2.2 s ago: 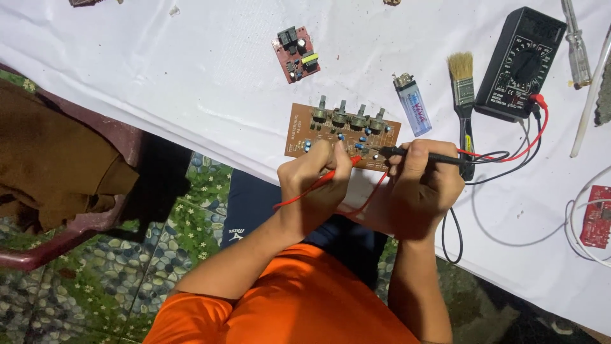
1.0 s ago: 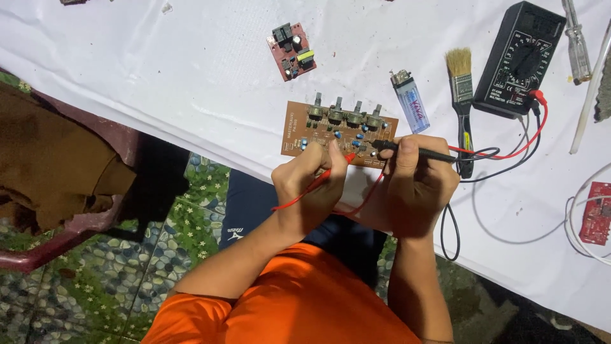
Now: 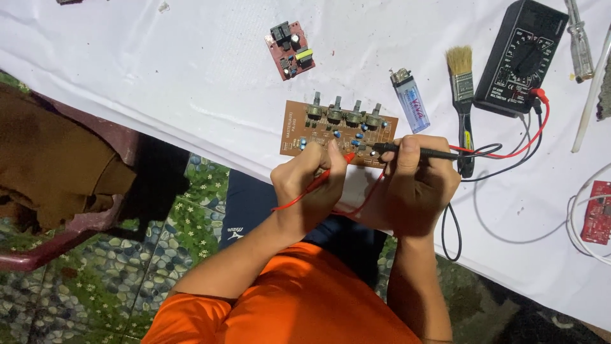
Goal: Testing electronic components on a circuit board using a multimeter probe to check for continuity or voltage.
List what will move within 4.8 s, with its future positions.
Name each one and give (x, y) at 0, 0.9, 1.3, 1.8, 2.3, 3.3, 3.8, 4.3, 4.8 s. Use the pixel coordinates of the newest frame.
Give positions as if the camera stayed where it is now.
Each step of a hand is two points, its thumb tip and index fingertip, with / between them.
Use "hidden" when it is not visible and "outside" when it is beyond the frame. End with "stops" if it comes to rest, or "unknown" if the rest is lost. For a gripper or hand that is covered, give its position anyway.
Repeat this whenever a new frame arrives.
right hand: (416, 139)/(396, 149) (415, 138)/(397, 147) (415, 139)/(396, 149) (413, 136)/(394, 146) (409, 132)/(393, 145) (404, 131)/(390, 145) (406, 133)/(391, 145) (403, 134)/(390, 145) (408, 134)/(393, 146)

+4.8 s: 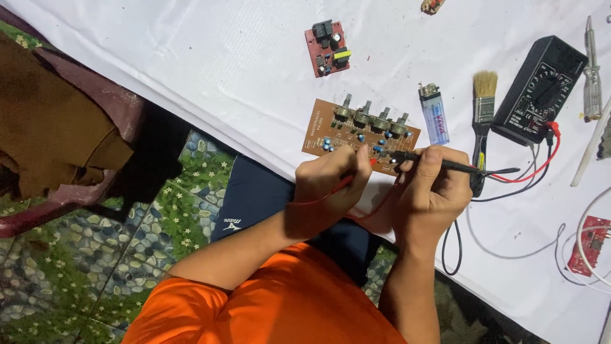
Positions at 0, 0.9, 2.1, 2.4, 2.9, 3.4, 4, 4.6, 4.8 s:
left hand: (368, 148)/(349, 184) (365, 146)/(349, 183) (367, 149)/(351, 181) (367, 151)/(351, 179) (374, 154)/(357, 177) (376, 152)/(360, 177) stops

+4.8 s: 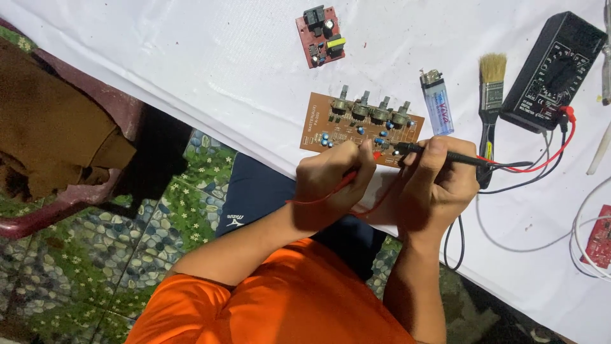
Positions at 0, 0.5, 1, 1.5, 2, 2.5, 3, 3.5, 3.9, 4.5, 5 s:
left hand: (373, 145)/(359, 171) (378, 148)/(362, 170) (373, 147)/(360, 169) (376, 152)/(366, 169) (378, 155)/(363, 171) (380, 145)/(365, 169) (378, 144)/(367, 161) (382, 147)/(370, 164) (379, 147)/(367, 166) (380, 151)/(368, 167) (383, 158)/(373, 170)

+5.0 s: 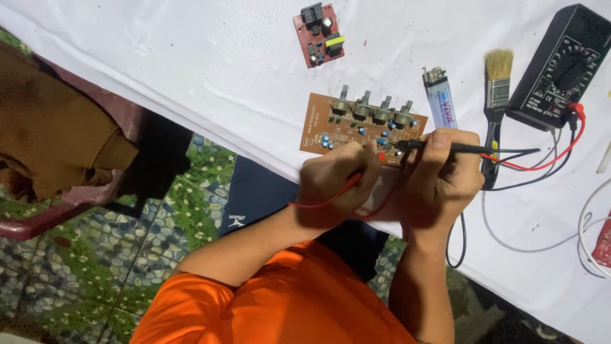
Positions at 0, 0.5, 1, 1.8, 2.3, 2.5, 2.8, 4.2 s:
red multimeter probe: (356, 178) (356, 178) (356, 178) (347, 179) (347, 179) (350, 177) (362, 169) (361, 151)
black multimeter probe: (449, 147) (448, 147) (446, 146) (451, 149) (456, 151) stops
left hand: (385, 160)/(374, 172) (384, 161)/(372, 173) (381, 156)/(370, 174) (360, 146)/(353, 181) (362, 146)/(351, 180) (369, 143)/(356, 175) (378, 130)/(361, 172) (364, 121)/(354, 151)
right hand: (443, 133)/(417, 146) (445, 132)/(421, 146) (444, 133)/(421, 145) (452, 135)/(428, 146) (457, 137)/(426, 147) (458, 136)/(433, 142) (460, 138)/(432, 144) (455, 141)/(430, 146)

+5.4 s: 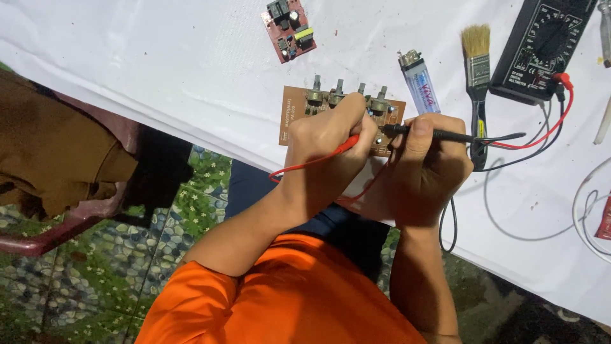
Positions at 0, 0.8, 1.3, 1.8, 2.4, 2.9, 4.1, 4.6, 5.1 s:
black multimeter probe: (432, 134) (430, 133) (430, 132) (429, 132) (444, 141) (438, 137) (441, 137) (441, 137) (453, 153)
left hand: (357, 105)/(346, 144) (358, 98)/(346, 140) (359, 99)/(347, 145) (360, 97)/(344, 145) (375, 101)/(357, 144) (372, 102)/(355, 143) (374, 100)/(354, 142) (374, 100)/(357, 139) (365, 106)/(345, 149)
right hand: (429, 119)/(407, 126) (427, 120)/(408, 127) (427, 120)/(407, 127) (427, 123)/(408, 130) (443, 129)/(419, 134) (434, 123)/(414, 132) (438, 121)/(418, 131) (442, 124)/(419, 129) (449, 139)/(425, 144)

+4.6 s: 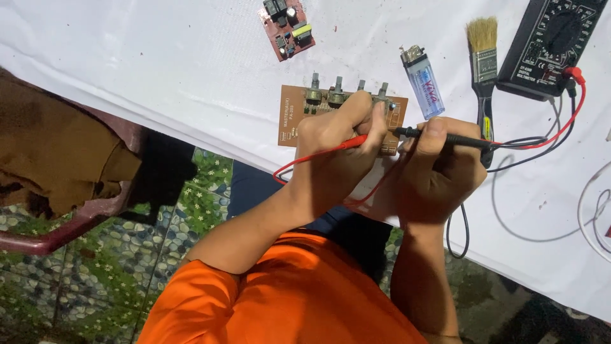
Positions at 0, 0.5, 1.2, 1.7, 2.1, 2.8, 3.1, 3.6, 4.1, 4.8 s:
red multimeter probe: (358, 140) (346, 148) (321, 166) (324, 166) (323, 165) (324, 165) (324, 165) (309, 166) (308, 163) (323, 170)
black multimeter probe: (445, 138) (457, 154) (426, 171) (419, 175) (417, 177) (418, 177) (418, 177) (420, 177) (398, 167) (399, 164)
left hand: (374, 101)/(358, 140) (365, 107)/(344, 151) (339, 129)/(323, 169) (342, 128)/(326, 168) (341, 127)/(328, 167) (342, 130)/(328, 167) (341, 130)/(329, 168) (324, 128)/(312, 169) (324, 125)/(311, 167) (340, 130)/(326, 175)
right hand: (446, 124)/(422, 129) (453, 140)/(429, 144) (421, 159)/(404, 160) (409, 161)/(394, 163) (410, 163)/(393, 163) (410, 164)/(396, 164) (407, 164)/(394, 165) (412, 163)/(397, 163) (390, 150)/(380, 154) (392, 144)/(383, 147)

